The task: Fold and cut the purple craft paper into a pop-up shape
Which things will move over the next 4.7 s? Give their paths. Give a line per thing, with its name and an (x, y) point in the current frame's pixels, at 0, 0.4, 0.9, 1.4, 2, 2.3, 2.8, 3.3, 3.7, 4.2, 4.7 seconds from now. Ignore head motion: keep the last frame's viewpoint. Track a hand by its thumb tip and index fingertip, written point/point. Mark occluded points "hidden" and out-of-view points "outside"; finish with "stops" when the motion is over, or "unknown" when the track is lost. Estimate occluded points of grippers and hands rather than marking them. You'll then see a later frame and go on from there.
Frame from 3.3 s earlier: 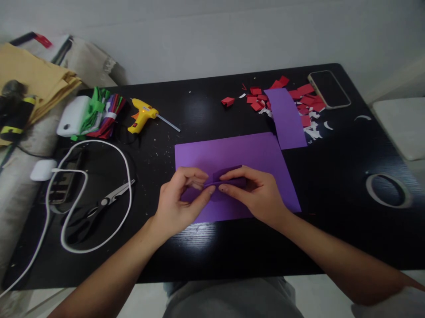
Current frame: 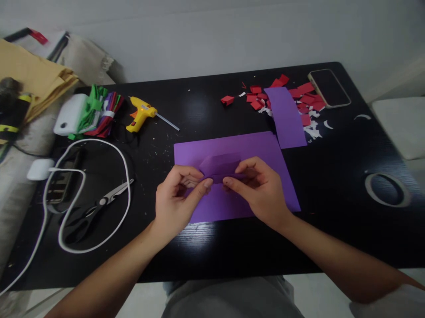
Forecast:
small folded purple paper piece: (220, 169) (218, 171) (219, 184) (216, 194) (217, 185) stops
left hand: (210, 182)/(202, 179) (211, 182)/(205, 179) (209, 184)/(205, 173) (217, 187)/(208, 172) (215, 185)/(219, 182) (213, 183)/(214, 181) (206, 174)/(204, 179) (203, 173)/(201, 182) (208, 179)/(207, 186) stops
right hand: (223, 181)/(238, 174) (218, 188)/(226, 185) (228, 172)/(225, 164) (217, 187)/(218, 180) (219, 185)/(221, 174) (221, 178)/(224, 174) (222, 175)/(228, 170) (221, 177)/(225, 173) (216, 185)/(218, 185) stops

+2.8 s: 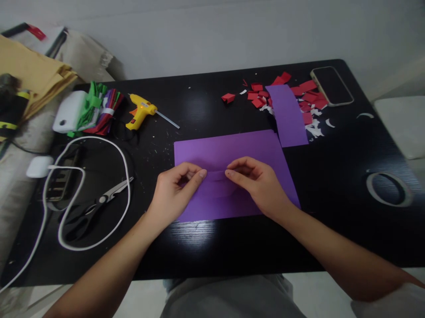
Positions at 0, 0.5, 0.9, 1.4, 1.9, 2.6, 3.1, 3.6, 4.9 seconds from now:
small folded purple paper piece: (216, 183) (215, 182) (216, 180) (215, 179) (216, 181) (207, 175) (208, 174) (211, 173) (214, 175)
left hand: (206, 173)/(204, 178) (203, 171)/(201, 180) (208, 177)/(207, 185) (208, 178)/(207, 185) (210, 180)/(208, 183) (196, 163)/(194, 172) (195, 166)/(197, 166) (201, 175)/(203, 172) (202, 172)/(203, 171)
right hand: (222, 174)/(228, 169) (221, 175)/(225, 171) (216, 183)/(218, 184) (217, 184)/(218, 185) (217, 183)/(218, 182) (224, 184)/(219, 179) (220, 190)/(218, 176) (223, 180)/(222, 175) (224, 183)/(222, 161)

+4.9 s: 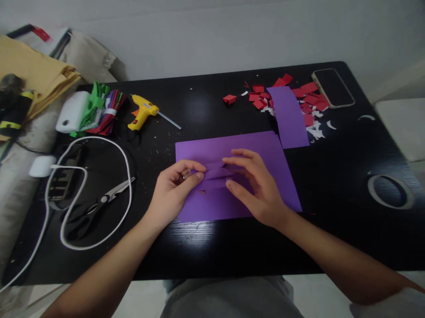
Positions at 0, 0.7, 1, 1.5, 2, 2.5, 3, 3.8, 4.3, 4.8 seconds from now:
small folded purple paper piece: (215, 176) (215, 177) (215, 178) (216, 180) (218, 181) (218, 182) (218, 180) (219, 186) (217, 182) (217, 176)
left hand: (203, 173)/(205, 171) (212, 179)/(213, 172) (208, 176)/(211, 169) (201, 175)/(212, 175) (211, 179)/(212, 176) (210, 180)/(212, 180) (208, 176)/(208, 177) (211, 181)/(212, 183) (214, 183)/(213, 177) (210, 181)/(207, 177)
right hand: (225, 184)/(223, 162) (222, 180)/(224, 177) (226, 176)/(226, 170) (229, 173)/(227, 174) (222, 179)/(222, 174) (220, 181)/(221, 175) (226, 174)/(227, 175) (223, 178)/(223, 177) (223, 178)/(225, 172) (228, 173)/(231, 165)

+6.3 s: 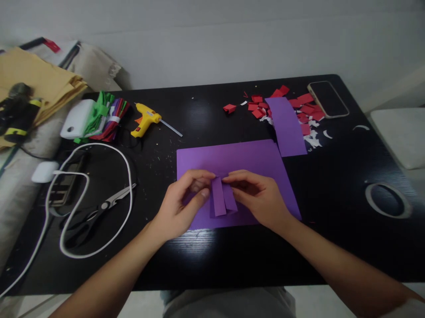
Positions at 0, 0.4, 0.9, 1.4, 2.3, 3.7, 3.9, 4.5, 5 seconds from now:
small folded purple paper piece: (222, 196) (221, 196) (221, 181) (218, 179) (224, 179) (223, 206) (223, 206) (223, 213) (224, 212)
left hand: (207, 190)/(215, 179) (209, 190)/(215, 183) (213, 190)/(209, 187) (218, 194)/(214, 185) (216, 190)/(213, 189) (214, 192)/(214, 192) (214, 192)/(214, 192) (216, 194)/(217, 194) (215, 193)/(212, 196)
right hand: (225, 189)/(224, 181) (224, 191)/(223, 182) (223, 190)/(228, 182) (220, 193)/(224, 184) (222, 194)/(225, 183) (230, 193)/(217, 194) (230, 193)/(217, 195) (228, 195)/(222, 197) (229, 193)/(222, 196)

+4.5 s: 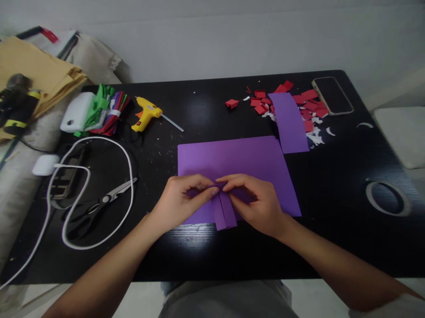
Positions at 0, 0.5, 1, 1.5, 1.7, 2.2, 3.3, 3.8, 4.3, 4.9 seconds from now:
small folded purple paper piece: (224, 208) (224, 207) (224, 206) (224, 206) (224, 206) (224, 198) (217, 176) (213, 172) (219, 171) (224, 201)
left hand: (217, 189)/(217, 189) (216, 188)/(213, 192) (216, 188)/(214, 191) (216, 187)/(214, 190) (216, 187)/(214, 190) (205, 184)/(212, 173) (217, 188)/(213, 181) (217, 187)/(209, 173) (216, 187)/(211, 196) (211, 187)/(219, 189)
right hand: (229, 190)/(223, 192) (230, 189)/(223, 191) (230, 188)/(223, 190) (230, 188)/(223, 190) (230, 189)/(223, 191) (229, 188)/(224, 186) (219, 191)/(224, 180) (229, 182)/(222, 180) (222, 186)/(226, 183) (228, 186)/(225, 185)

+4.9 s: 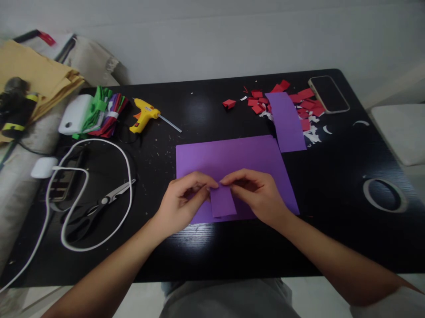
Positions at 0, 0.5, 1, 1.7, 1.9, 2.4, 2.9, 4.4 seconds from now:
small folded purple paper piece: (222, 201) (217, 190) (218, 187) (217, 183) (218, 184) (220, 185) (218, 185) (218, 189)
left hand: (210, 186)/(217, 188) (207, 187)/(219, 189) (214, 188)/(215, 185) (216, 189)/(212, 179) (214, 186)/(215, 181) (212, 186)/(220, 183) (212, 184)/(214, 181) (215, 188)/(217, 186)

